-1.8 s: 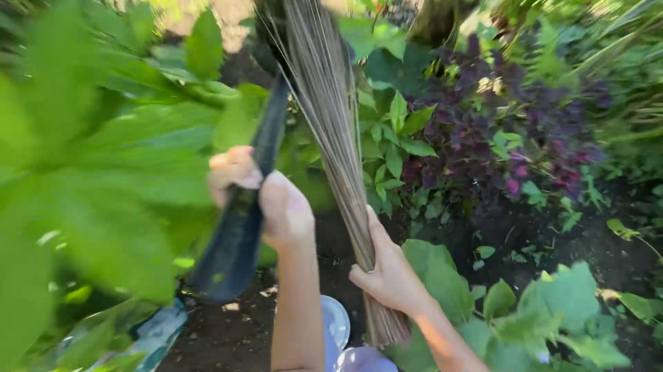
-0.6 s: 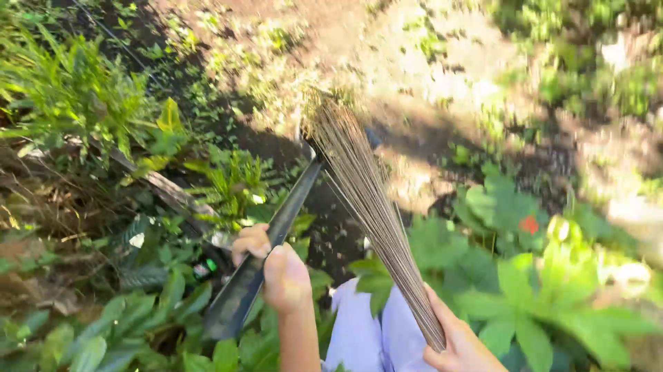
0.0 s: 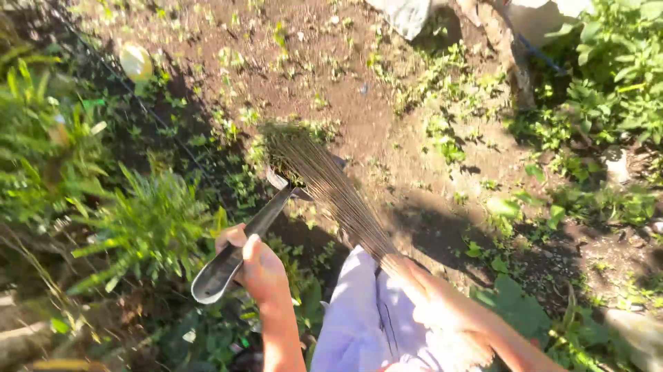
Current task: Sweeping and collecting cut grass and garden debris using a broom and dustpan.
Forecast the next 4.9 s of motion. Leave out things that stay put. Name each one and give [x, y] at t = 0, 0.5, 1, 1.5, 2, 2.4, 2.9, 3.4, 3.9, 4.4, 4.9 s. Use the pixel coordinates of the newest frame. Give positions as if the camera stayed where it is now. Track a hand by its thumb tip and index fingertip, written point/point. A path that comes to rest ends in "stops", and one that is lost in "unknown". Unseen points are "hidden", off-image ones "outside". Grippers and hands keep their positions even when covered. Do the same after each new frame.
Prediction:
straw stick broom: [347, 212] outside outside outside outside outside outside outside outside outside [299, 130]
black long-handled dustpan: [278, 204] outside outside outside outside outside outside outside outside outside [351, 103]
clump of cut grass: [285, 147] outside outside outside outside outside hidden hidden hidden hidden hidden
left hand: [254, 242]/[238, 240] outside outside outside outside outside outside outside outside outside [361, 100]/[369, 91]
right hand: [416, 311]/[403, 260] [385, 27]/outside outside outside outside outside outside outside outside outside [284, 71]/[283, 85]

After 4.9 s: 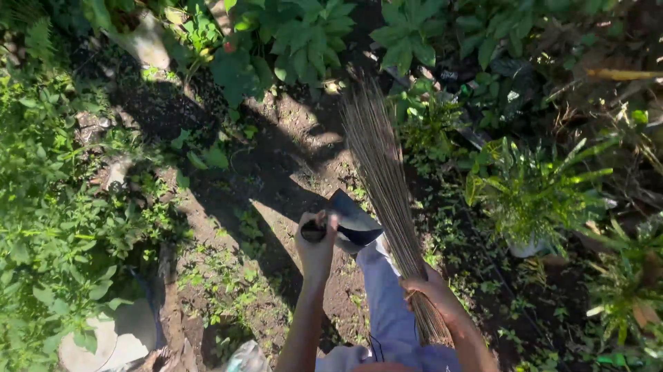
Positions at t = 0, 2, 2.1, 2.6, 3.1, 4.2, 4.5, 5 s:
straw stick broom: [396, 222] outside outside outside outside outside outside outside
black long-handled dustpan: [345, 221] outside outside outside outside outside outside outside
left hand: [336, 221]/[326, 229] outside outside outside outside outside outside outside
right hand: [402, 279]/[404, 272] outside outside outside outside outside outside outside

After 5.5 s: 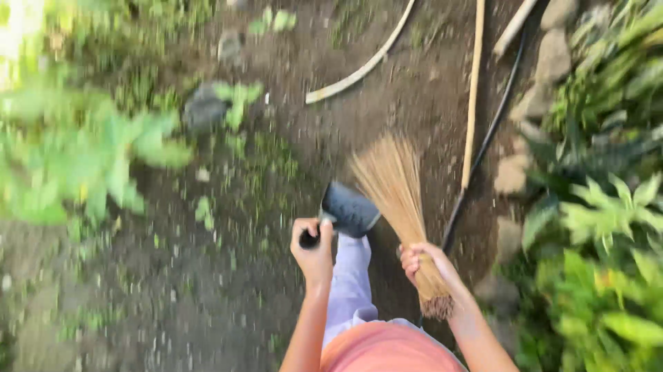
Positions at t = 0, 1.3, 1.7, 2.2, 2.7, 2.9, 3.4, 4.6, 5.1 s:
straw stick broom: [409, 227] outside outside outside outside outside outside outside outside
black long-handled dustpan: [342, 215] outside outside outside outside outside outside outside outside
left hand: [326, 221]/[316, 233] outside outside outside outside outside outside outside outside
right hand: [415, 246]/[404, 247] outside outside outside outside outside outside outside outside

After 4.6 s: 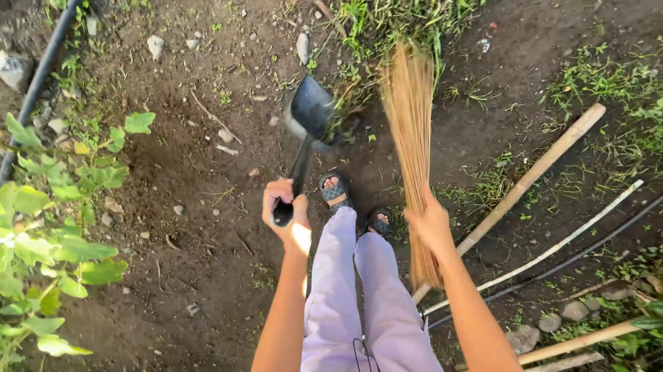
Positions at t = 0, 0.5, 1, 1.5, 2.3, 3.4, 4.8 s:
straw stick broom: [414, 165] [415, 182] [567, 25] [497, 50] [586, 40] outside [521, 24]
black long-handled dustpan: [311, 129] [333, 113] [408, 61] [419, 4] outside [383, 0] [386, 42]
pile of cut grass and weeds: [399, 31] [399, 31] [399, 31] [399, 31] [399, 31] [399, 31] outside
left hand: [300, 197]/[289, 202] [369, 198]/[355, 200] [422, 144]/[411, 149] [431, 74]/[424, 75] [411, 70]/[403, 72] [404, 106]/[404, 108] [411, 109]/[403, 105]
right hand: [402, 211]/[422, 180] [418, 239]/[436, 199] [557, 92]/[588, 37] [535, 89]/[511, 53] [623, 79]/[605, 92] outside [544, 43]/[540, 40]

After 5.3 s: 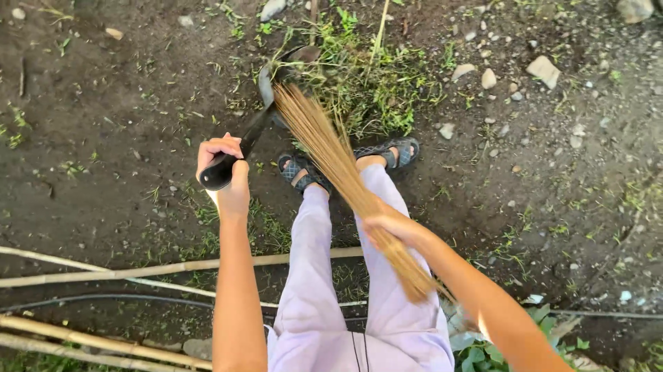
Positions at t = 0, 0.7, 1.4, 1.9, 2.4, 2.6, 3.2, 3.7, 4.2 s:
straw stick broom: [350, 188] [391, 175] [402, 206] [349, 188] [329, 188] [401, 208] [374, 186] [318, 192] [422, 212]
black long-handled dustpan: [271, 103] [280, 107] [278, 105] [260, 117] [248, 111] [247, 113] [252, 107] [263, 104] [252, 115]
pile of cut grass and weeds: [360, 83] [348, 82] [350, 79] [334, 80] [346, 87] [330, 86] [332, 86] [335, 84] [329, 88]
left hand: [238, 160]/[232, 153] [254, 159]/[248, 153] [251, 157]/[245, 151] [249, 169]/[242, 163] [216, 159]/[211, 150] [218, 171]/[216, 160] [191, 143]/[189, 135] [210, 143]/[209, 138] [227, 144]/[224, 144]
right hand: [366, 225]/[361, 198] [392, 199]/[382, 169] [418, 261]/[418, 212] [342, 212]/[342, 185] [345, 240]/[340, 195] [403, 256]/[411, 214] [363, 188]/[364, 179] [311, 204]/[308, 187] [408, 229]/[414, 212]

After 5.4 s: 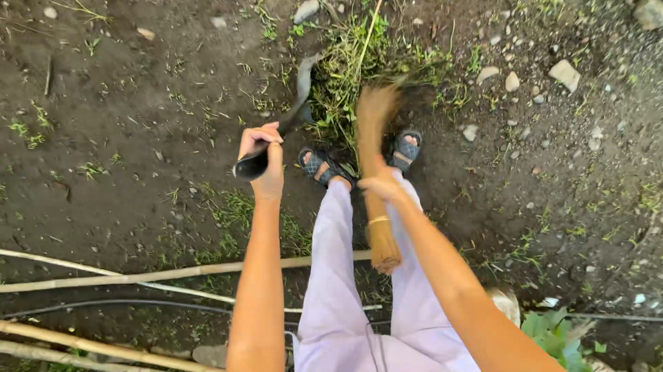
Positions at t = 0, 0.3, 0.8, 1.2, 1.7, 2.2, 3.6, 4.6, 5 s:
straw stick broom: [374, 176] [402, 185] [431, 126] [464, 150] [357, 184] [354, 198] [281, 272] outside outside
black long-handled dustpan: [300, 103] [302, 110] [320, 109] [320, 108] [292, 115] [242, 176] [142, 286] outside outside
pile of cut grass and weeds: [347, 81] [345, 73] [355, 78] [352, 75] [326, 94] [274, 133] [137, 244] outside outside
left hand: [274, 138]/[271, 139] [276, 166]/[272, 168] [273, 177]/[267, 178] [278, 165]/[273, 170] [273, 145]/[272, 149] [267, 201]/[257, 204] outside/[128, 368] outside outside
right hand: [359, 183]/[365, 155] [401, 207]/[400, 169] [420, 148]/[421, 132] [477, 183]/[468, 136] [363, 213]/[354, 180] [364, 233]/[360, 182] [327, 343]/[316, 289] outside outside

